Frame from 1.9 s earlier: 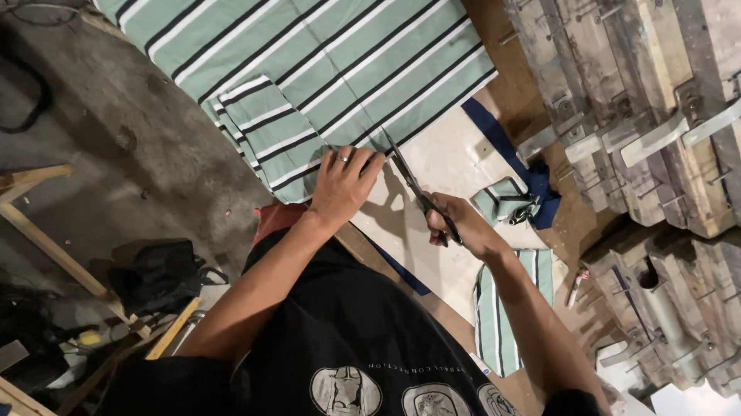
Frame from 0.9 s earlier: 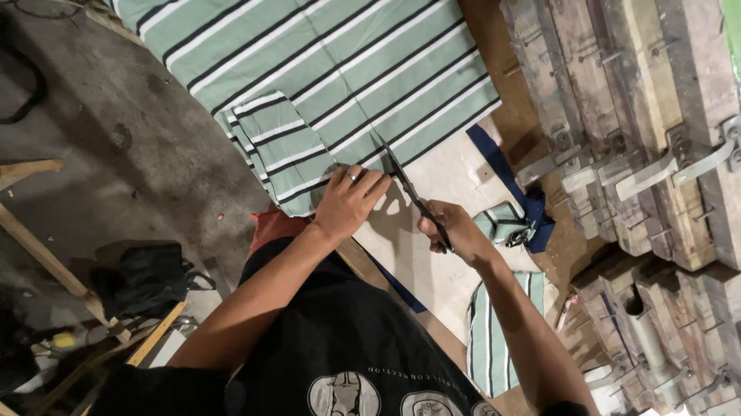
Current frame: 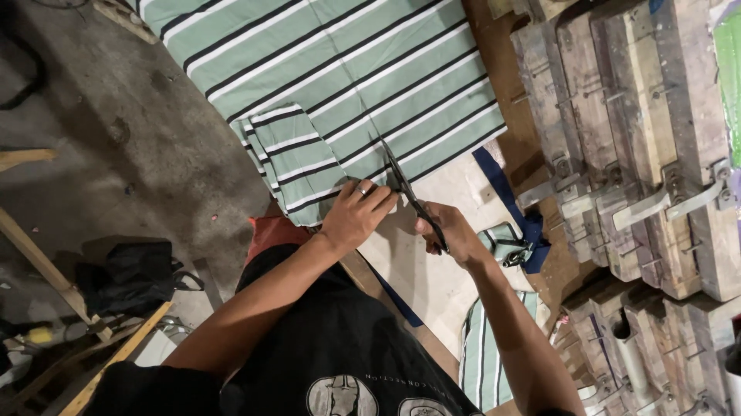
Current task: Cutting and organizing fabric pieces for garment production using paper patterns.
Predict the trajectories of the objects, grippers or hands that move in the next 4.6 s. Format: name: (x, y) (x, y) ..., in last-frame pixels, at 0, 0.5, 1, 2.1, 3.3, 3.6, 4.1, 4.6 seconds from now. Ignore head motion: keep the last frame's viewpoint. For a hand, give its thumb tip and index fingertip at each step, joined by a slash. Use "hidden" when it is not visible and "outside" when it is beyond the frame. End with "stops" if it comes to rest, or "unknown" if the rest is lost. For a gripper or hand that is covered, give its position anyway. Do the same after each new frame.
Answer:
black-handled scissors: (409, 194) (406, 184) (400, 174) (385, 142) (372, 114) (372, 114) (364, 98) (360, 92)
large green striped fabric offcut: (278, 102) (278, 102) (278, 102) (262, 75) (255, 66) (257, 64) (256, 62) (253, 59)
left hand: (380, 208)/(392, 193) (381, 208)/(391, 195) (377, 212)/(384, 203) (369, 212)/(382, 206) stops
right hand: (417, 223)/(423, 231) (412, 210)/(420, 218) (406, 202)/(414, 211) (399, 169)/(407, 190) (382, 138)/(398, 164) (381, 142)/(398, 164) (377, 119)/(391, 146) (373, 115)/(391, 141)

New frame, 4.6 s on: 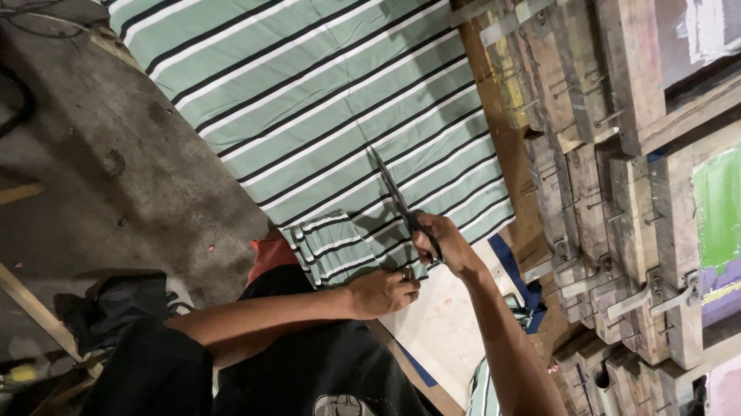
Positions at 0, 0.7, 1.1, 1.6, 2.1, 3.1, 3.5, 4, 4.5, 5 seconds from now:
black-handled scissors: (401, 205) (394, 186) (390, 175) (383, 163) (386, 170) (379, 153) (372, 146) (370, 165) (351, 174) (356, 163)
large green striped fabric offcut: (289, 150) (288, 148) (290, 147) (289, 148) (285, 147) (282, 139) (282, 139) (282, 139) (245, 109) (254, 106)
left hand: (402, 299)/(407, 293) (402, 300)/(403, 295) (400, 299)/(405, 292) (406, 302)/(403, 299) (405, 307)/(417, 292) (360, 193)/(338, 136) (361, 194)/(339, 138) (323, 123)/(324, 86) (322, 106)/(330, 76) (329, 103)/(326, 91)
right hand: (417, 236)/(423, 243) (410, 214)/(419, 226) (406, 199)/(415, 213) (401, 185)/(410, 204) (406, 197)/(413, 211) (395, 175)/(404, 192) (378, 166)/(388, 182) (379, 192)/(380, 216) (356, 206)/(354, 233) (360, 189)/(354, 216)

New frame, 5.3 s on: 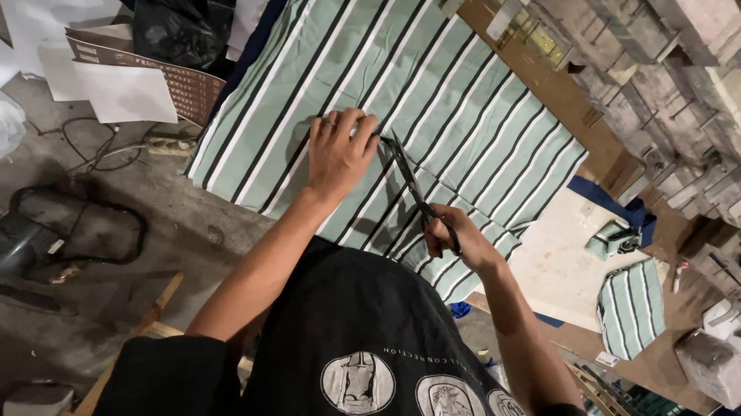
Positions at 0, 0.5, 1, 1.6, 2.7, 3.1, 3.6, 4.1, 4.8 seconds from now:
black-handled scissors: (417, 194) (407, 189) (407, 182) (408, 174) (404, 130) (407, 124) (392, 112) (380, 102) (369, 98)
large green striped fabric offcut: (318, 191) (318, 192) (317, 189) (319, 184) (333, 183) (339, 181) (334, 178) stops
left hand: (375, 134)/(371, 123) (377, 132)/(374, 125) (368, 133)/(369, 130) stops
right hand: (437, 223)/(432, 235) (424, 219)/(417, 229) (419, 211)/(426, 223) (422, 204)/(433, 215) (432, 154)/(446, 164) (432, 149)/(450, 153) (418, 132)/(443, 131) (400, 123)/(428, 121) (404, 113)/(416, 123)

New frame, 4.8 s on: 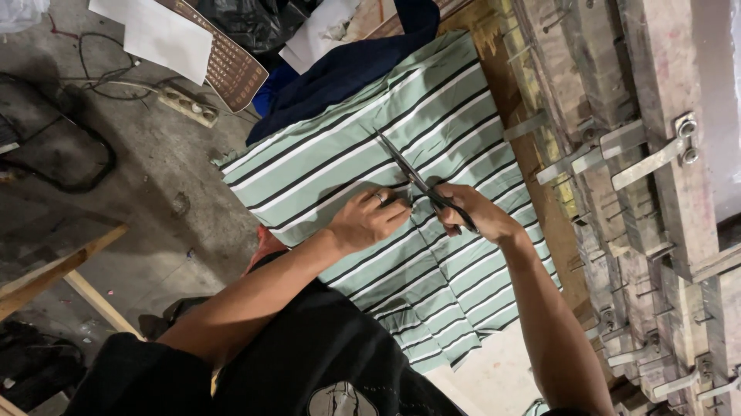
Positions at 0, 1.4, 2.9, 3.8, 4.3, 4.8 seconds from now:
black-handled scissors: (420, 183) (394, 150) outside outside outside outside
large green striped fabric offcut: (353, 228) (352, 225) (411, 356) (374, 374) hidden hidden
left hand: (395, 213)/(403, 206) (396, 216)/(402, 209) (378, 367)/(379, 327) (415, 359)/(408, 356) (346, 395)/(356, 389) (378, 291)/(376, 285)
right hand: (449, 214)/(446, 218) (413, 172)/(429, 181) outside outside outside outside

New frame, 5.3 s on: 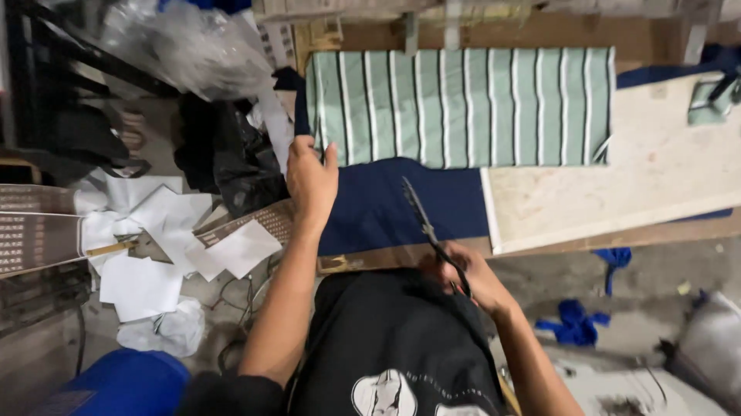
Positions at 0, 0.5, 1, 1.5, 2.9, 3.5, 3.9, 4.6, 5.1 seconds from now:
black-handled scissors: (431, 233) (385, 211) (382, 202) (366, 192) (348, 186) (341, 170) (338, 162) (332, 151) (329, 143)
left hand: (332, 145)/(311, 142) (323, 144)/(311, 141) (321, 144)/(304, 133) (327, 151)/(297, 128) (322, 155)/(300, 136) stops
right hand: (440, 267)/(447, 271) (392, 240)/(408, 246) (391, 227)/(410, 234) (377, 214)/(389, 225) (351, 209)/(369, 224) (345, 191)/(358, 214) (339, 184)/(355, 205) (330, 171)/(352, 190) (326, 162)/(349, 183)

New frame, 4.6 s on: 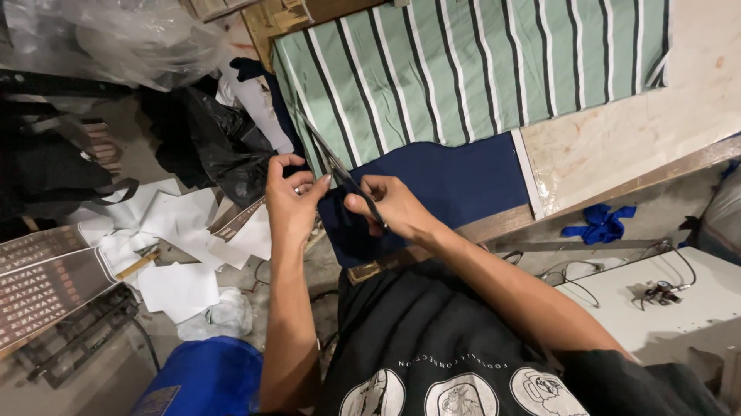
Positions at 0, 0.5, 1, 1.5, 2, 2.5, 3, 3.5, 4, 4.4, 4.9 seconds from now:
black-handled scissors: (340, 171) (334, 165) (322, 156) (344, 196) (400, 196) (319, 190) (302, 170) (291, 167) (290, 166) (289, 161) (294, 151)
small green fabric scrap: (318, 165) (316, 166) (310, 168) (240, 194) hidden hidden hidden hidden hidden hidden hidden
left hand: (329, 177)/(302, 163) (328, 178)/(301, 163) (321, 185)/(294, 169) (231, 201)/(233, 198) (305, 79)/(279, 94) (296, 90)/(279, 85) (285, 95)/(282, 88) (287, 103)/(291, 95) stops
right hand: (346, 199)/(373, 207) (338, 192)/(369, 202) (333, 193)/(369, 198) (364, 245)/(382, 227) (396, 236)/(411, 235) (322, 213)/(326, 233) (292, 196)/(300, 217) (278, 195)/(283, 214) (273, 186)/(281, 212) (275, 184)/(278, 208) (280, 171)/(283, 197)

